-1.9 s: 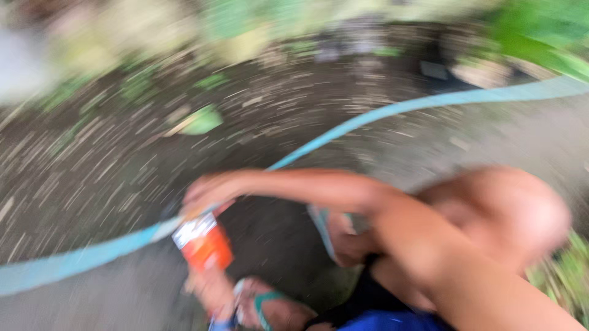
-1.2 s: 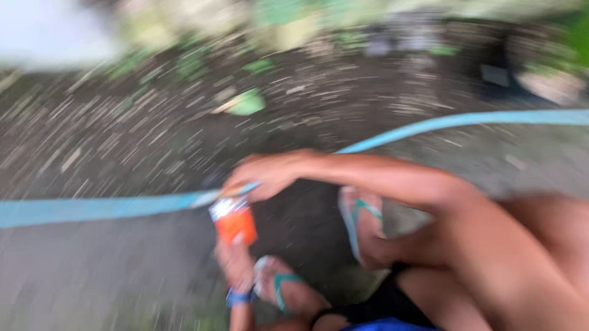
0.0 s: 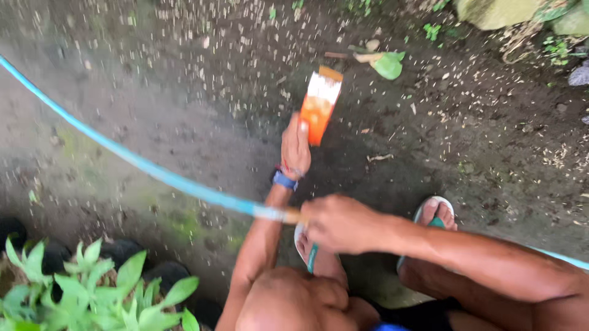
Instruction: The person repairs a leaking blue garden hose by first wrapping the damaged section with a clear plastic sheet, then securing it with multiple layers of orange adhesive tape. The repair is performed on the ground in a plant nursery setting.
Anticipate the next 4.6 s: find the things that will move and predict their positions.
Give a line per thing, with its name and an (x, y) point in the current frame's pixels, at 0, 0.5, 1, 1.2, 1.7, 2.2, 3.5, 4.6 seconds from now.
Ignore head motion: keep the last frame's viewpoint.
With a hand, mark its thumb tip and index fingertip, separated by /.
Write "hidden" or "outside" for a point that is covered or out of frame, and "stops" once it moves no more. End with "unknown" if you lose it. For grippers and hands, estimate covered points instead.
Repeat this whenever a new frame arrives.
blue garden hose: (287, 216) (317, 153) (310, 166) (307, 166) (317, 149) (315, 172) (320, 143) (314, 145)
orange tape dispenser with tape roll: (318, 108) (302, 199) (314, 193) (312, 196) (306, 206) (309, 198) (325, 203) (318, 180)
left hand: (303, 127)/(303, 118) (291, 212)/(294, 203) (300, 203)/(305, 198) (299, 204)/(305, 201) (293, 214)/(301, 216) (311, 216)/(305, 205) (318, 221)/(315, 211) (312, 188)/(313, 193)
right hand: (310, 233)/(313, 228) (334, 165)/(335, 159) (327, 162)/(335, 172) (318, 165)/(336, 174) (322, 146)/(334, 159) (325, 169)/(310, 164) (333, 172)/(333, 174) (320, 138)/(322, 131)

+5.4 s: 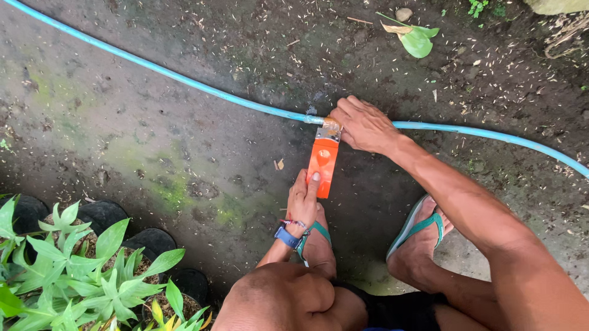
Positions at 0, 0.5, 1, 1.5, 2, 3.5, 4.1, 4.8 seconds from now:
blue garden hose: (326, 121) (323, 127) (317, 137) (330, 120) (331, 128) (350, 138) (356, 105) (325, 134)
orange tape dispenser with tape roll: (323, 163) (318, 175) (323, 178) (337, 142) (343, 90) (321, 123) (322, 130) (326, 99)
left hand: (314, 174)/(311, 173) (312, 191)/(310, 189) (318, 194)/(315, 186) (327, 155)/(326, 138) (333, 110)/(331, 84) (344, 93)/(337, 108) (314, 123)/(303, 97) (326, 126)/(330, 112)
right hand: (344, 133)/(336, 119) (338, 138)/(338, 129) (325, 138)/(350, 146) (334, 116)/(376, 146) (329, 147)/(337, 134) (338, 136)/(348, 111) (355, 111)/(363, 106) (340, 130)/(344, 154)

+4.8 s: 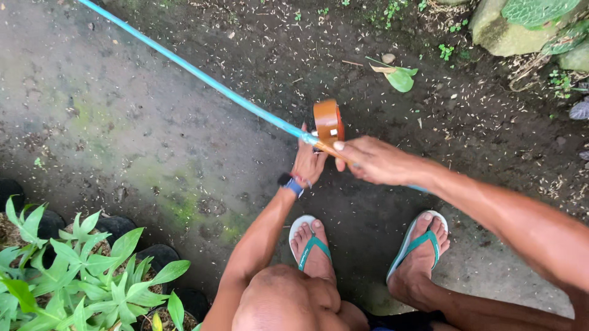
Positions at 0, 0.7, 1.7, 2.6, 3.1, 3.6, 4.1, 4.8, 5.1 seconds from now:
blue garden hose: (326, 148) (326, 151) (305, 167) (326, 132) (314, 161) (320, 155) (313, 160) (320, 145) (325, 126)
orange tape dispenser with tape roll: (329, 124) (324, 103) (295, 164) (297, 177) (310, 112) (311, 98) (290, 145) (289, 167) (283, 188)
left hand: (329, 148)/(332, 136) (336, 115)/(314, 74) (283, 105)/(279, 132) (287, 192)/(272, 163) (311, 127)/(297, 103) (308, 95)/(296, 80) (230, 119)/(263, 146) (275, 157)/(283, 170) (272, 203)/(270, 202)
right hand: (339, 144)/(343, 167) (335, 143)/(326, 126) (317, 175)/(316, 149) (338, 136)/(348, 142) (327, 164)/(333, 178) (310, 130)/(303, 117) (313, 146)/(305, 121) (315, 151)/(330, 144) (325, 139)/(340, 143)

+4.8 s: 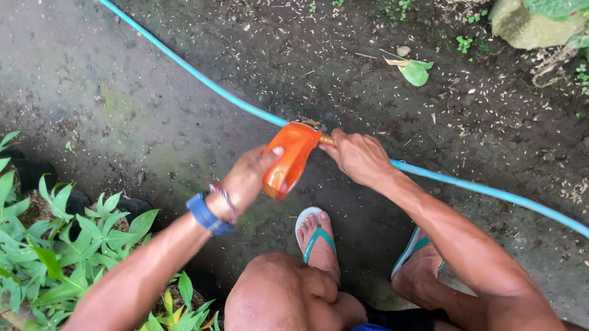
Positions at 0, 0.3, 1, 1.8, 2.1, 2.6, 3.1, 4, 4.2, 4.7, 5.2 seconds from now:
blue garden hose: (326, 140) (328, 121) (300, 163) (311, 167) (309, 174) (320, 165) (314, 134) (307, 145) (309, 149) (336, 118) (361, 98)
orange tape dispenser with tape roll: (292, 158) (285, 179) (305, 106) (320, 135) (308, 167) (288, 170) (285, 183) (262, 157) (262, 157) (262, 157) (280, 149)
left hand: (280, 148)/(288, 162) (274, 193)/(273, 192) (309, 132)/(299, 105) (298, 110)/(274, 79) (247, 167)/(265, 180) (275, 165)/(291, 175) (275, 195)/(280, 197) (290, 148)/(303, 136) (296, 130)/(309, 131) (315, 95)/(325, 99) (301, 158)/(281, 155)
right hand: (321, 146)/(336, 140) (329, 133)/(345, 138) (314, 176)/(318, 175) (302, 156)/(296, 140) (300, 173)/(296, 138) (321, 175)/(322, 136) (324, 140)/(340, 140) (318, 156)/(334, 154) (322, 152)/(327, 167) (357, 149)/(358, 142) (394, 131)/(394, 110)

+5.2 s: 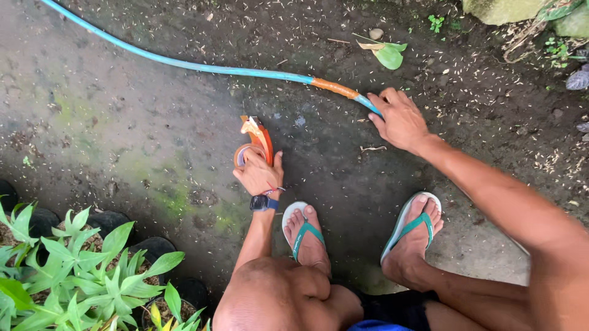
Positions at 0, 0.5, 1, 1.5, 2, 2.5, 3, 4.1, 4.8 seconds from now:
blue garden hose: (335, 87) (315, 95) (315, 95) (315, 95) (315, 95) (318, 106) (308, 113) (319, 104) (312, 133)
orange tape dispenser with tape roll: (255, 146) (242, 171) (307, 173) (320, 157) (317, 147) (314, 150) (308, 168) (282, 138) (298, 178)
left hand: (279, 152)/(257, 151) (239, 187)/(231, 172) (305, 203)/(298, 181) (323, 182)/(313, 171) (318, 163)/(309, 162) (315, 164)/(306, 162) (306, 184)/(297, 174) (277, 151)/(278, 146) (288, 198)/(287, 186)
right hand: (371, 118)/(370, 96) (381, 113)/(373, 109) (346, 158)/(338, 155) (366, 113)/(364, 115) (346, 105)/(351, 102) (346, 127)/(334, 111) (338, 128)/(343, 133) (341, 136)/(338, 103) (329, 132)/(330, 144)

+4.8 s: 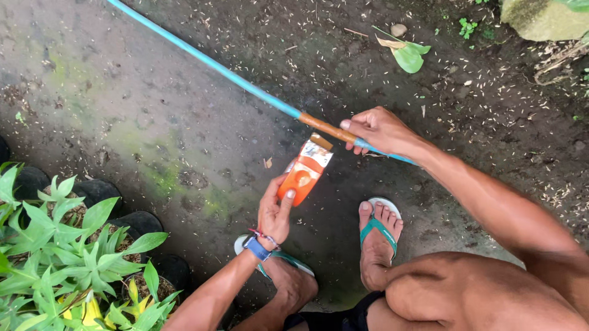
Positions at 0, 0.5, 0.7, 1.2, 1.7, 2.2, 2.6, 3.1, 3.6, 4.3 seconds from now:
blue garden hose: (327, 128) (319, 131) (320, 131) (318, 131) (315, 135) (316, 133) (321, 119) (335, 120) (325, 127) (323, 115)
orange tape dispenser with tape roll: (305, 172) (320, 168) (318, 170) (317, 171) (315, 173) (314, 173) (312, 180) (331, 154) (351, 94) (356, 62)
left hand: (292, 190)/(292, 177) (310, 183)/(311, 172) (309, 184)/(310, 172) (306, 184)/(306, 173) (305, 190)/(303, 176) (304, 188)/(305, 176) (298, 199)/(301, 185) (316, 171)/(315, 154) (338, 121)/(334, 97) (339, 111)/(329, 80)
right hand: (344, 126)/(343, 138) (341, 125)/(342, 152) (334, 130)/(339, 151) (334, 132)/(340, 151) (326, 131)/(342, 156) (351, 157)/(336, 132) (352, 136)/(357, 129) (361, 141)/(375, 150) (369, 155)/(364, 178) (363, 112)/(347, 98)

